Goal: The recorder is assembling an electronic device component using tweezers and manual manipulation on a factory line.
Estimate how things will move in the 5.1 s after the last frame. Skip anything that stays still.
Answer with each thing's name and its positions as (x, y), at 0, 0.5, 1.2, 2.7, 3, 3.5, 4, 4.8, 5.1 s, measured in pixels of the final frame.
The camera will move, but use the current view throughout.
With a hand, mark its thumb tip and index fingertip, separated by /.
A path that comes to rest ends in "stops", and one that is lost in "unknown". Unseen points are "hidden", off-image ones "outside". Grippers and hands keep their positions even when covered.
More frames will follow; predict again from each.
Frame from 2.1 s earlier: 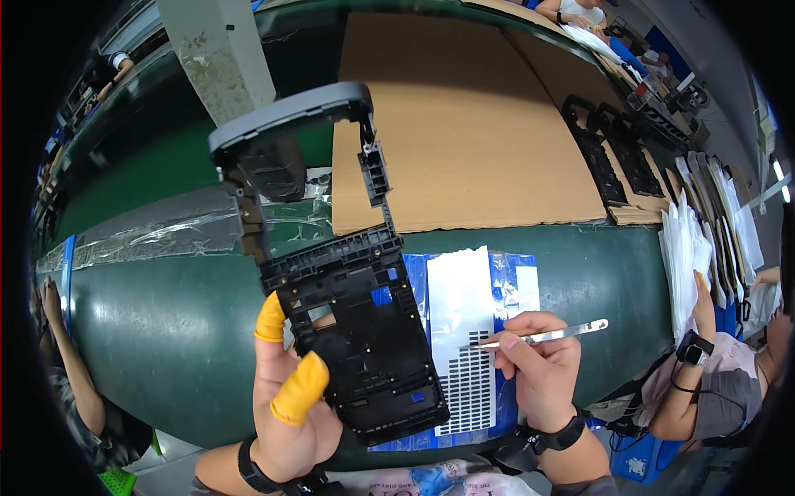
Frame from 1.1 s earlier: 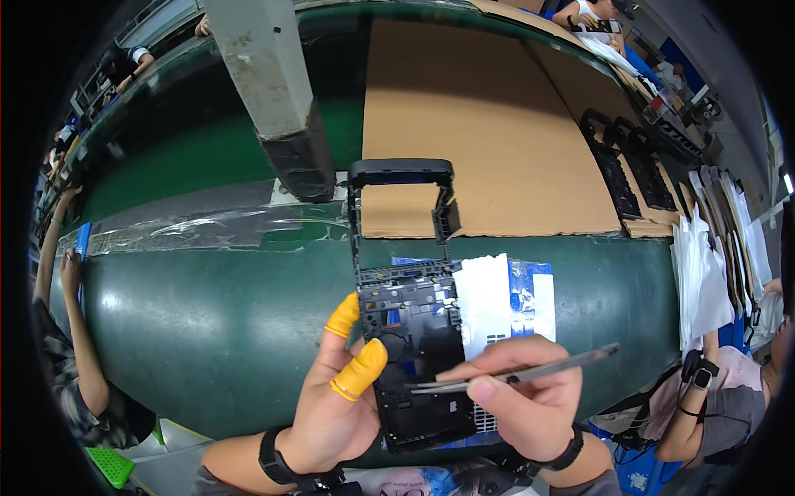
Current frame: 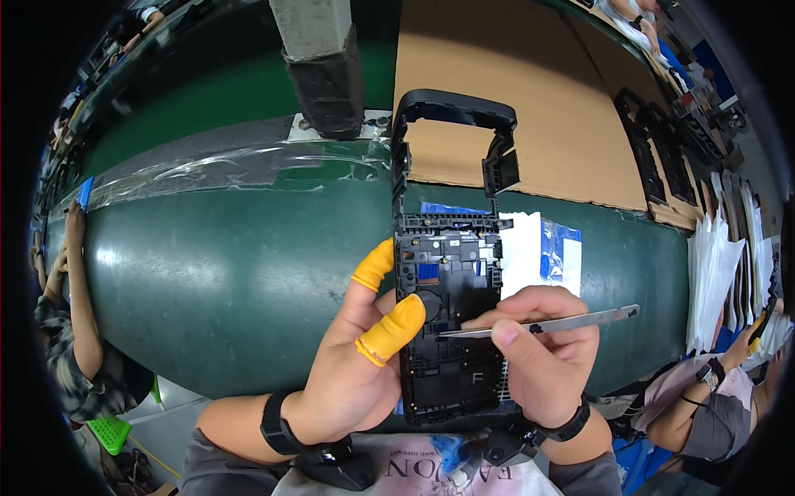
metal tweezers: (540, 326) (649, 335) (639, 365) (576, 315) (575, 323) (573, 321) (546, 359) (535, 355) (569, 340)
black plastic device housing: (450, 260) (335, 301) hidden (246, 77) stops
black plastic device housing: (642, 151) (642, 151) (642, 151) (417, 252) (417, 246) (438, 247) (459, 273) (453, 271) (454, 267)
left hand: (421, 305)/(408, 239) (301, 374)/(300, 273) (257, 165)/(262, 157) (371, 306)/(355, 224) (370, 293)/(356, 228) (395, 296)/(385, 235) (432, 310)/(416, 253) (450, 340)/(417, 253) (446, 375)/(402, 251)
right hand: (501, 332)/(506, 301) (644, 329)/(649, 303) (635, 364)/(636, 354) (547, 314)/(547, 303) (555, 319)/(558, 305) (554, 317)/(557, 300) (522, 376)/(534, 338) (507, 366)/(512, 333) (557, 342)/(556, 322)

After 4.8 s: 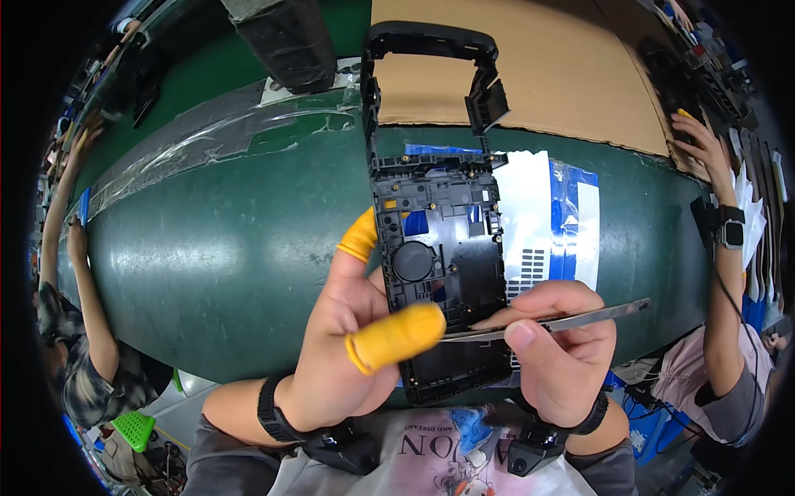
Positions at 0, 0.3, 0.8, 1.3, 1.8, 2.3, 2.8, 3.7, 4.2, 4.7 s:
metal tweezers: (547, 325) (588, 306) (599, 287) (588, 329) (541, 306) (541, 304) (561, 300) (647, 377) (630, 363) (624, 343)
black plastic device housing: (439, 223) (463, 212) (478, 194) (451, 217) (427, 221) (429, 225) (427, 237) (131, 71) stops
left hand: (434, 310)/(399, 205) (437, 351)/(380, 204) (354, 260)/(354, 193) (401, 271)/(393, 201) (402, 278)/(407, 209) (411, 285)/(408, 210) (429, 309)/(411, 214) (198, 66)/(194, 59) (188, 74)/(192, 59) (164, 73)/(155, 65)
right hand: (513, 339)/(518, 298) (573, 309)/(573, 284) (575, 281)/(577, 260) (573, 329)/(580, 289) (515, 313)/(520, 279) (512, 312)/(517, 276) (564, 295)/(560, 262) (654, 367)/(654, 351) (635, 352)/(635, 340) (628, 331)/(630, 321)

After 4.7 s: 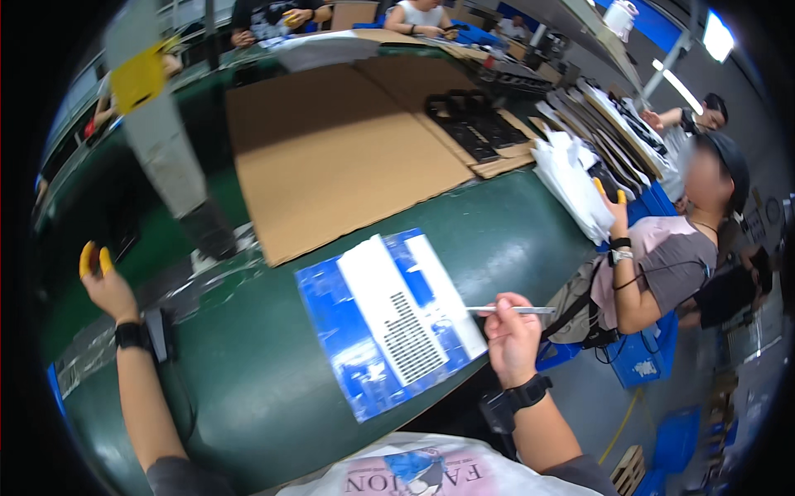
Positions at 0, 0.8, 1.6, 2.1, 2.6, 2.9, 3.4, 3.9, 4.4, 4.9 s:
metal tweezers: (512, 310) (540, 288) (545, 280) (541, 277) (452, 287) (438, 289) (439, 286) (408, 322) (412, 321) (414, 320)
black plastic device housing: (463, 129) (465, 133) (339, 161) (320, 181) (346, 242) (278, 283) (305, 284) (305, 295) (309, 296) (312, 298)
left hand: (106, 250)/(96, 242) (457, 134)/(443, 135) (366, 214)/(365, 199) (292, 179)/(282, 173) (285, 271)/(276, 242) (264, 348)/(236, 309) (291, 325)/(274, 304) (310, 334)/(295, 303) (318, 333)/(301, 302) (318, 334)/(302, 304)
right hand: (507, 301)/(506, 295) (524, 282)/(525, 276) (537, 271)/(537, 266) (535, 271)/(535, 267) (433, 295)/(428, 285) (419, 296)/(416, 285) (423, 293)/(418, 280) (395, 332)/(388, 310) (400, 330)/(395, 307) (400, 328)/(393, 308)

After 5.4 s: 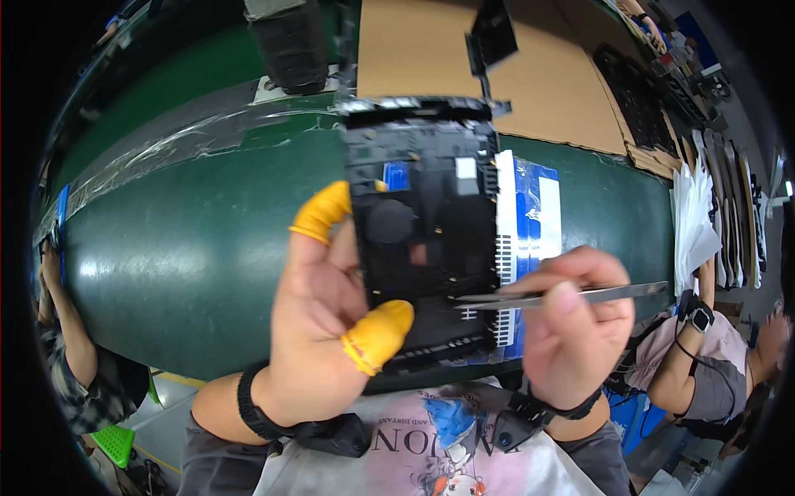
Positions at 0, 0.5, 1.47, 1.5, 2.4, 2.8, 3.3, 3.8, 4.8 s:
metal tweezers: (562, 296) (559, 265) (561, 296) (563, 296) (545, 282) (640, 272) (659, 282) (674, 295) (617, 336)
black plastic device housing: (422, 180) (373, 158) (470, 208) (471, 209) (452, 211) (452, 226) (403, 248) (178, 61) (169, 67)
black plastic device housing: (625, 99) (625, 99) (625, 99) (625, 99) (625, 99) (625, 99) (625, 99) (625, 99) (543, 62)
left hand: (424, 323)/(357, 182) (299, 263)/(298, 146) (421, 358)/(414, 202) (420, 359)/(413, 202) (426, 286)/(406, 211) (436, 303)/(414, 214) (403, 353)/(370, 212) (135, 85)/(146, 72) (533, 28)/(540, 36)
right hand: (556, 297)/(558, 257) (535, 260)/(535, 242) (544, 294)/(548, 259) (542, 293)/(545, 259) (520, 284)/(527, 243) (662, 267)/(657, 228) (673, 279)/(669, 250) (684, 290)/(678, 273) (605, 332)/(602, 320)

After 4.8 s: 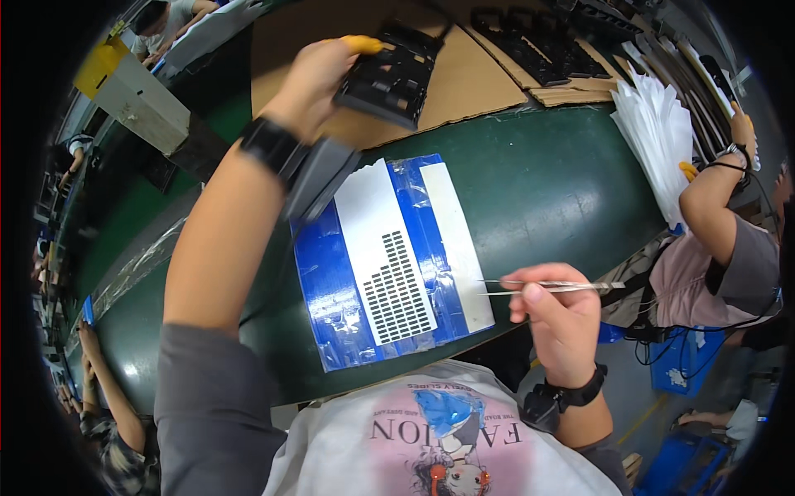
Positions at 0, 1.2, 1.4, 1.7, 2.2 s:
metal tweezers: (553, 288) (455, 230) (406, 275) (368, 282) (362, 278)
black plastic device housing: (395, 64) (266, 229) (291, 239) (286, 244) (277, 241)
left hand: (365, 45)/(379, 45) (230, 272)/(242, 242) (260, 273)/(275, 243) (258, 275)/(276, 245) (253, 273)/(272, 243)
right hand: (533, 288)/(528, 275) (433, 233)/(435, 221) (384, 286)/(386, 254) (338, 298)/(337, 271) (337, 292)/(336, 265)

